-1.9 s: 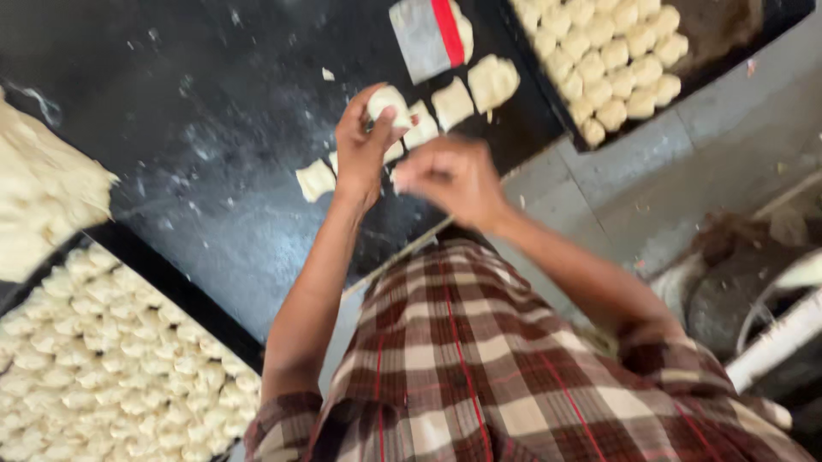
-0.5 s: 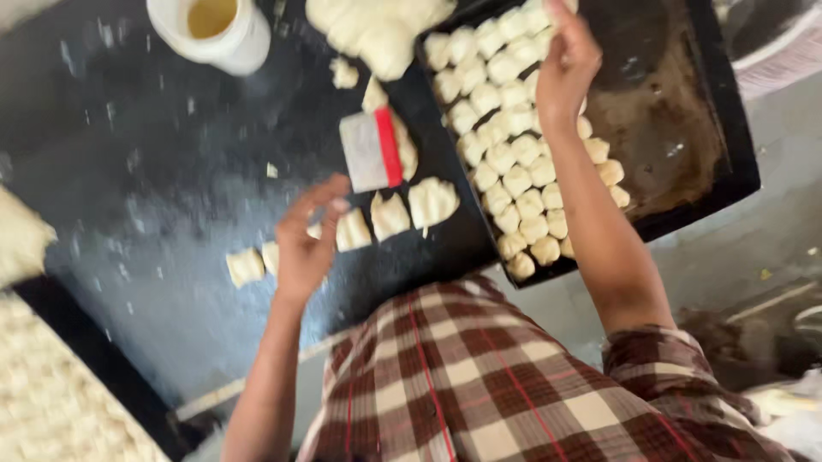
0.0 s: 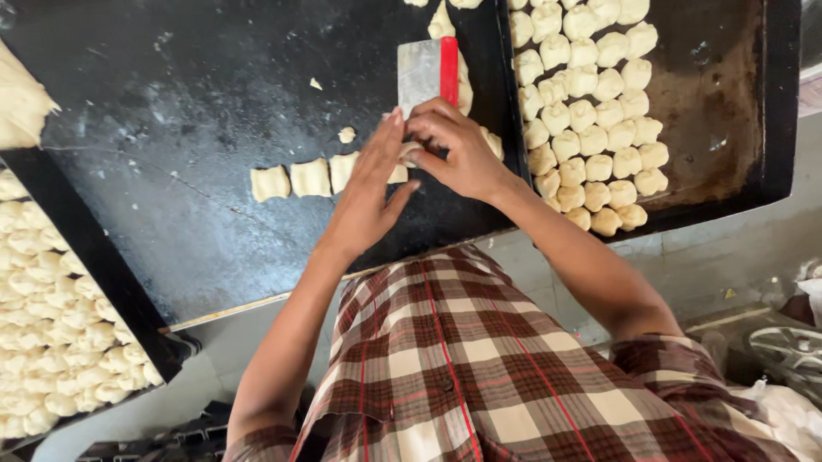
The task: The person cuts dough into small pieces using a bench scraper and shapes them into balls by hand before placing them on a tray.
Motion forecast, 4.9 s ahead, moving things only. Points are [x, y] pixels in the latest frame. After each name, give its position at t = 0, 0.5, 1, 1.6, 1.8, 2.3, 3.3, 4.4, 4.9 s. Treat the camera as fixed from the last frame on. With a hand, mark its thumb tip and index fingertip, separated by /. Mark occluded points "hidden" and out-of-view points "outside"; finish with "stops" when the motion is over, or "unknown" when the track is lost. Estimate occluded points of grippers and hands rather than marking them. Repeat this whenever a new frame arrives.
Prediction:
small dough piece: [411, 153] [339, 154] [339, 161] [434, 143] [471, 131] hidden hidden hidden hidden
small dough piece: [396, 172] [396, 172] [396, 172] [396, 172] [396, 172] [396, 172] [305, 120] [335, 123] [373, 106]
left hand: [406, 179]/[395, 129] [343, 176]/[355, 148] [350, 167]/[351, 149] [423, 158]/[447, 123] [477, 125]/[496, 93] [423, 126]/[398, 57] [284, 131]/[292, 105] [313, 122]/[311, 106] [369, 115]/[385, 75]
right hand: [418, 150]/[412, 137] [361, 156]/[357, 131] [378, 188]/[389, 151] [438, 152]/[439, 113] [476, 152]/[493, 103] [635, 20]/outside [297, 122]/[292, 89] [338, 148]/[345, 110] [375, 82]/[383, 67]

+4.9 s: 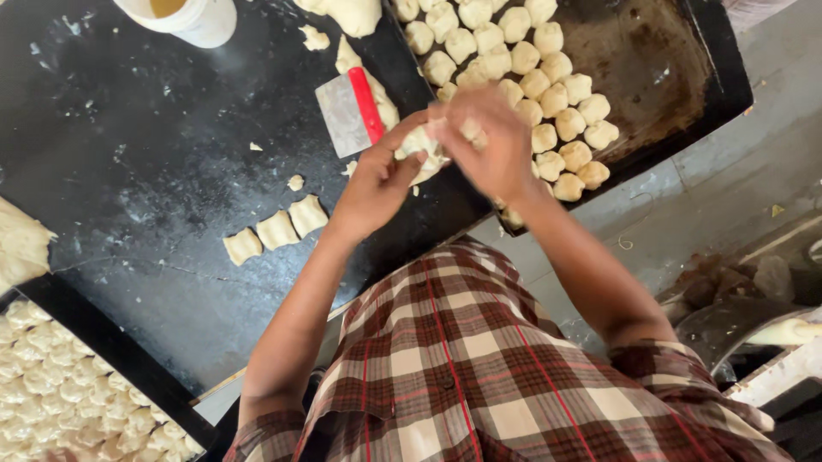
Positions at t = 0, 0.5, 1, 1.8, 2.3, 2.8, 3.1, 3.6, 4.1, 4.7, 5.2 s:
bench scraper with red handle: [351, 112] [351, 112] [351, 112] [351, 112] [351, 112] [373, 127] [383, 135] [340, 112] stops
small dough piece: [417, 144] [476, 101] hidden hidden hidden hidden hidden hidden hidden hidden hidden
larger dough piece: hidden hidden hidden [373, 192] [390, 192] [394, 171] [381, 185] [339, 185] [386, 158] [488, 87] hidden
left hand: [425, 157]/[430, 115] [468, 120]/[485, 84] [477, 122]/[407, 36] [364, 204]/[353, 181] [368, 214]/[359, 199] [372, 188]/[366, 171] [372, 190]/[367, 176] [333, 199]/[319, 163] [394, 173]/[389, 145] [418, 131]/[449, 109] [315, 222]/[310, 198]
right hand: [429, 127]/[435, 112] [481, 108]/[488, 63] outside [370, 195]/[356, 171] [410, 158]/[416, 131] unknown

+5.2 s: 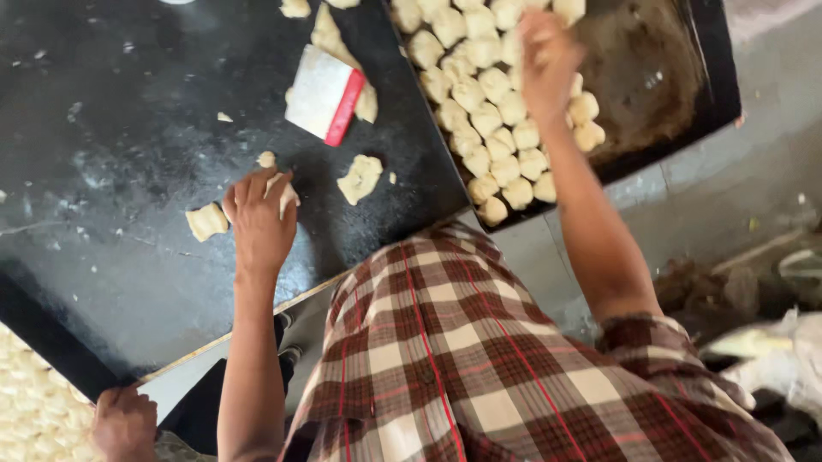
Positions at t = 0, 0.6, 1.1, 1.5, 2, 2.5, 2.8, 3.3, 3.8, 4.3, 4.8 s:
small dough piece: [281, 193] [214, 183] [217, 195] [245, 199] [308, 177] hidden hidden hidden hidden hidden hidden
small dough piece: [207, 222] [207, 222] [207, 222] [207, 222] [207, 222] [207, 222] [217, 177] [168, 220] [89, 233] [110, 219] [193, 199]
ragged dough scrap: [360, 178] [360, 178] [360, 178] [360, 178] [360, 178] [360, 178] [360, 178] [292, 195] [260, 164] stops
left hand: [293, 201]/[289, 175] [228, 195]/[219, 163] [242, 190]/[255, 165] [277, 200]/[256, 179] [327, 203]/[335, 156] [390, 150]/[331, 65] [237, 175]/[242, 154] [175, 220]/[177, 209] [126, 232]/[114, 201] [180, 216]/[164, 178] [237, 210]/[244, 173]
right hand: [517, 47]/[521, 43] [257, 185]/[241, 169] [247, 204]/[229, 188] [280, 195]/[272, 182] [321, 193]/[308, 146] [565, 63]/[580, 45] [457, 100]/[456, 82] [297, 208]/[281, 192] [197, 151]/[183, 144] [184, 212]/[159, 178] [261, 193]/[251, 173]

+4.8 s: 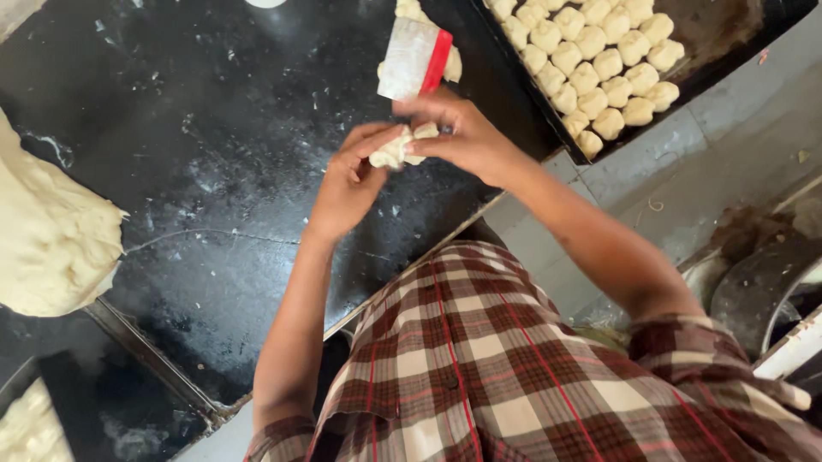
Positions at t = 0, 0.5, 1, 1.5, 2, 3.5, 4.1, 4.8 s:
small dough piece: [393, 150] [476, 114] hidden hidden hidden hidden hidden hidden
small dough piece: [356, 182] [356, 182] [356, 182] [313, 178] [302, 177] [354, 165] [390, 141] [480, 144]
left hand: [395, 175]/[405, 134] [462, 123]/[475, 92] [471, 104]/[484, 79] [323, 200]/[316, 180] [291, 186]/[279, 171] [362, 164]/[355, 150] [390, 142]/[386, 115] [519, 115]/[529, 71]
right hand: [417, 155]/[407, 135] [487, 111]/[483, 89] outside [448, 66]/[444, 44] [341, 86]/[338, 80] [383, 169]/[377, 161] [394, 135]/[387, 124] [514, 142]/[524, 92]

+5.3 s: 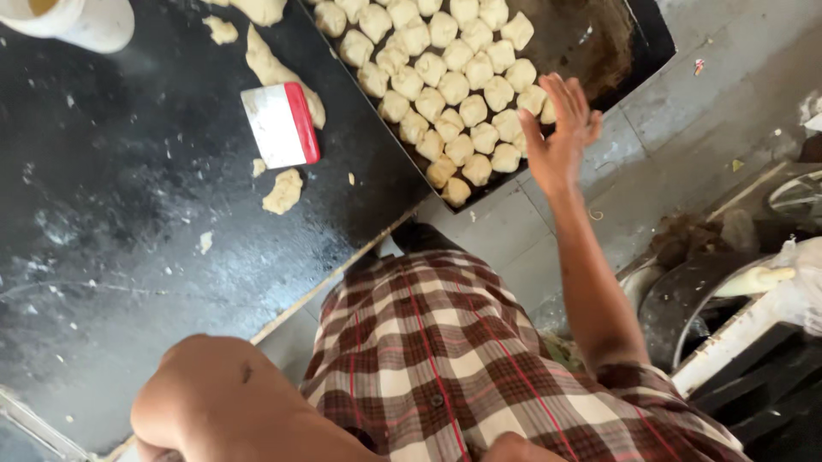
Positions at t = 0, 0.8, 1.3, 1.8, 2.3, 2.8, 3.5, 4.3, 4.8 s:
ragged dough scrap: [283, 191] [283, 191] [216, 213] [169, 197] [189, 196] [232, 196] [270, 209] [305, 155] [371, 134]
left hand: [463, 366]/[480, 286] [408, 441]/[374, 332] [206, 214]/[178, 187] [173, 198]/[130, 189] [185, 197]/[170, 177] [222, 213]/[206, 177] [266, 236]/[251, 225] [296, 176]/[294, 142] [375, 142]/[364, 93]
right hand: [518, 118]/[542, 85] [354, 160]/[344, 136] [226, 203]/[205, 177] [232, 201]/[221, 200] [264, 32]/[252, 9] [217, 197]/[197, 181] [270, 218]/[262, 205] [320, 196]/[306, 179] [385, 139]/[375, 104]

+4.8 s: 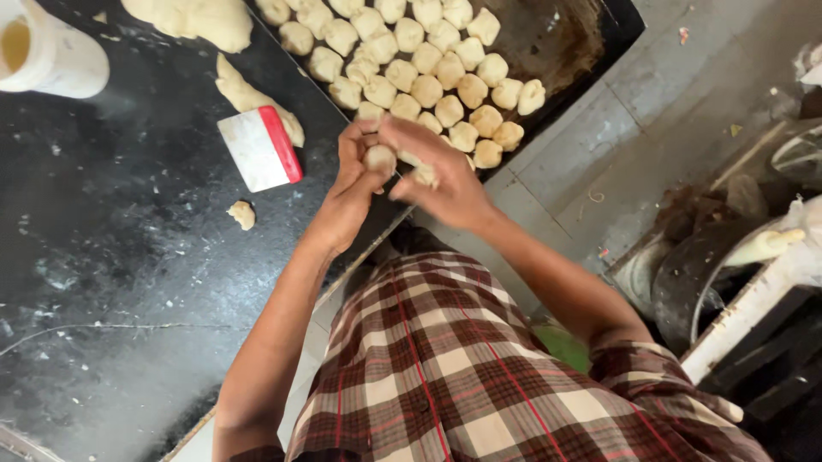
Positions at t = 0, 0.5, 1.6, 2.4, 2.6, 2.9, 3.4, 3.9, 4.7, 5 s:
bench scraper with red handle: [261, 148] [256, 180] [129, 245] [200, 199] [211, 201] [271, 214] [267, 137] [135, 206] stops
long dough strip: [253, 99] [253, 99] [269, 242] [250, 249] [254, 244] [269, 252] [219, 267] stops
small dough piece: hidden hidden hidden hidden hidden [279, 244] [232, 227] [244, 247] [267, 228] [328, 228]
left hand: [387, 171]/[369, 119] [295, 200]/[243, 154] [282, 256]/[267, 219] [276, 262]/[266, 236] [276, 256]/[268, 233] [284, 258]/[273, 236] [242, 241]/[231, 221] [251, 258]/[237, 238] [274, 240]/[276, 201] [340, 235]/[340, 197]
right hand: [397, 166]/[383, 131] [431, 96]/[423, 70] [282, 287]/[261, 234] [230, 214]/[186, 176] [228, 192]/[225, 167] [278, 186]/[279, 165] [279, 125]/[289, 100] [274, 266]/[241, 255] [289, 243]/[268, 227] [333, 247]/[323, 196]

